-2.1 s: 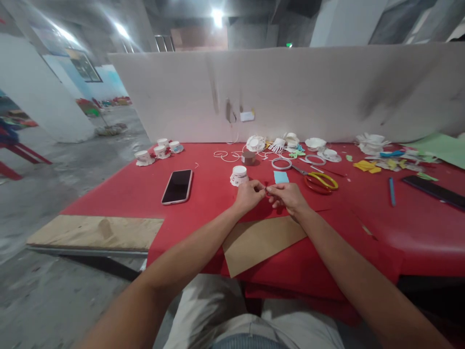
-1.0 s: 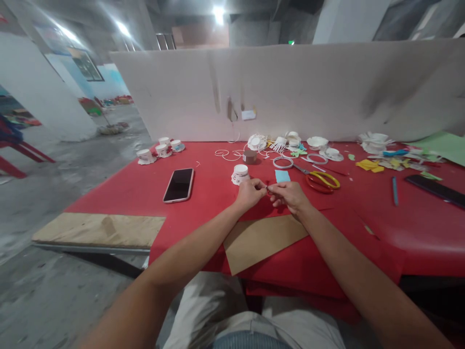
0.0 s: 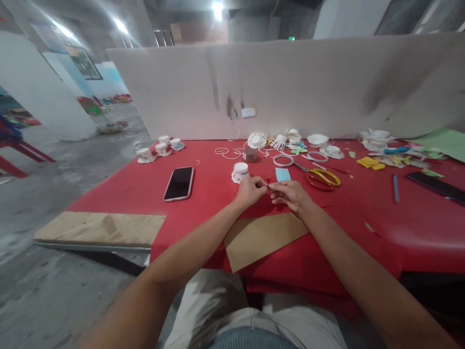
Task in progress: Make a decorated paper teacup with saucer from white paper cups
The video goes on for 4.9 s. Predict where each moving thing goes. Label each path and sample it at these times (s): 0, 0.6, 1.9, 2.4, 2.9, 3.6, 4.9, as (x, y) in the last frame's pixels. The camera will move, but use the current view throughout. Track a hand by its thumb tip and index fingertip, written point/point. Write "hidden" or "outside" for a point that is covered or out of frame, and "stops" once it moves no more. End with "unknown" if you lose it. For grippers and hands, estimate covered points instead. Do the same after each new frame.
left hand: (265, 188)/(266, 189) (265, 187)/(265, 189) (263, 188)/(266, 188) (263, 187)/(264, 188) (264, 186)/(263, 188) (268, 182)/(264, 181) (266, 183)/(271, 181)

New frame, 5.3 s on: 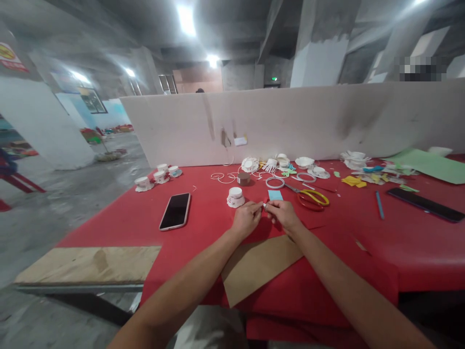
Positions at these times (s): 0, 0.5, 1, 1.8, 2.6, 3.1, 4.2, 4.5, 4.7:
left hand: (260, 210)/(267, 206) (260, 212)/(265, 205) (261, 204)/(260, 204) (257, 201)/(259, 201) (260, 207)/(259, 207) (258, 206)/(257, 204) (258, 209)/(262, 201) stops

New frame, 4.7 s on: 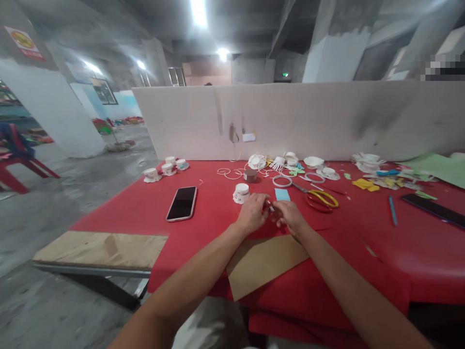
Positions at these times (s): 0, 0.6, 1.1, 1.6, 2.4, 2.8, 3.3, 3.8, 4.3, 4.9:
small red paper strip: (271, 206) (273, 206) (275, 207) (275, 205) (268, 202) (271, 208) (273, 202) (266, 197) (269, 202) (260, 203)
white tape backing strip: hidden hidden hidden hidden (270, 206) (273, 208) (289, 190) hidden hidden (294, 200)
left hand: (266, 208)/(270, 200) (270, 208)/(271, 202) (267, 210)/(273, 203) (266, 209)/(269, 196) (263, 204)/(266, 204) (271, 209)/(269, 211) (269, 206)/(267, 207) (260, 201)/(263, 199) (266, 205)/(267, 202) (248, 193)/(247, 183)
right hand: (272, 203)/(272, 209) (273, 203)/(274, 208) (275, 203)/(276, 209) (275, 201)/(276, 206) (270, 207)/(270, 208) (276, 206)/(271, 202) (291, 192)/(288, 189) (276, 193)/(273, 198) (273, 195)/(273, 197) (263, 196)/(265, 202)

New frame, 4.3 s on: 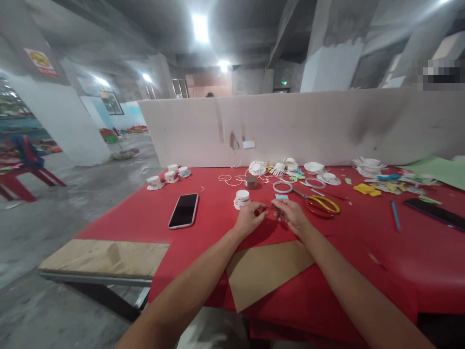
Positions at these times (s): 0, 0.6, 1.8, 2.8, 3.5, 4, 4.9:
small red paper strip: (270, 208) (260, 209) (256, 203) (255, 203) stops
left hand: (266, 211)/(267, 208) (248, 200)/(248, 190) (254, 203)/(254, 194) (251, 207)/(256, 195) (251, 208)/(255, 195) (252, 199)/(254, 194) (250, 204)/(253, 196)
right hand: (273, 202)/(273, 204) (263, 202)/(265, 209) (256, 199)/(259, 203) (254, 199)/(258, 204) (256, 208)/(255, 205) stops

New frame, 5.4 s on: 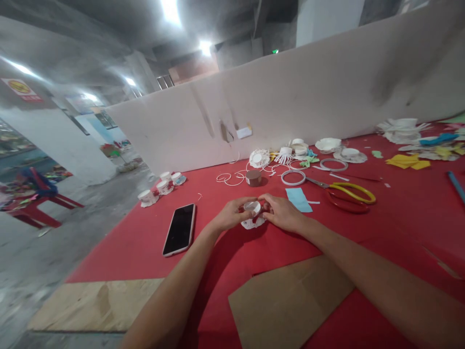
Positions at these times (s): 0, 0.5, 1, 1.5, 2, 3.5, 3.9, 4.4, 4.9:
white paper teacup with saucer: (253, 214) (251, 212) (251, 210) (252, 205) (250, 205) stops
left hand: (255, 213)/(259, 199) (255, 211)/(256, 199) (253, 207)/(252, 197) (254, 203)/(253, 193) (253, 203)/(250, 193) (254, 202)/(248, 193) (254, 201)/(248, 192) (254, 202)/(249, 194) (252, 209)/(249, 194)
right hand: (264, 214)/(258, 202) (264, 212)/(259, 203) (266, 208)/(258, 199) (259, 215)/(259, 191) (262, 210)/(260, 192) (265, 205)/(263, 200) (267, 202)/(262, 200) (267, 203)/(261, 201) (266, 205)/(260, 203)

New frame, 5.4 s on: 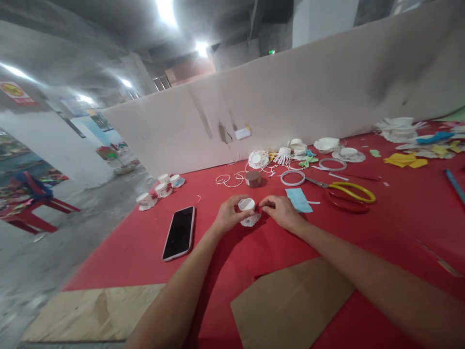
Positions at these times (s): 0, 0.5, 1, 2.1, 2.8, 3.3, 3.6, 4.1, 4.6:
white paper teacup with saucer: (248, 211) (248, 211) (248, 211) (247, 211) (246, 211) (244, 207) (239, 200) (243, 199) (246, 203)
small red paper strip: (259, 208) (259, 208) (258, 208) (257, 209) (256, 208) (256, 205) (251, 198) (256, 197) (259, 201)
left hand: (253, 212)/(249, 198) (253, 212)/(249, 198) (253, 212)/(248, 198) (252, 212)/(247, 198) (251, 212)/(246, 198) (248, 210)/(244, 194) (245, 206)/(239, 185) (248, 206)/(244, 183) (253, 210)/(248, 190)
right hand: (265, 208)/(260, 206) (264, 211)/(260, 206) (260, 215)/(258, 202) (262, 207)/(260, 210) (262, 208)/(259, 211) (271, 205)/(266, 202) (271, 207)/(267, 202) (262, 210)/(261, 195) (265, 207)/(264, 202)

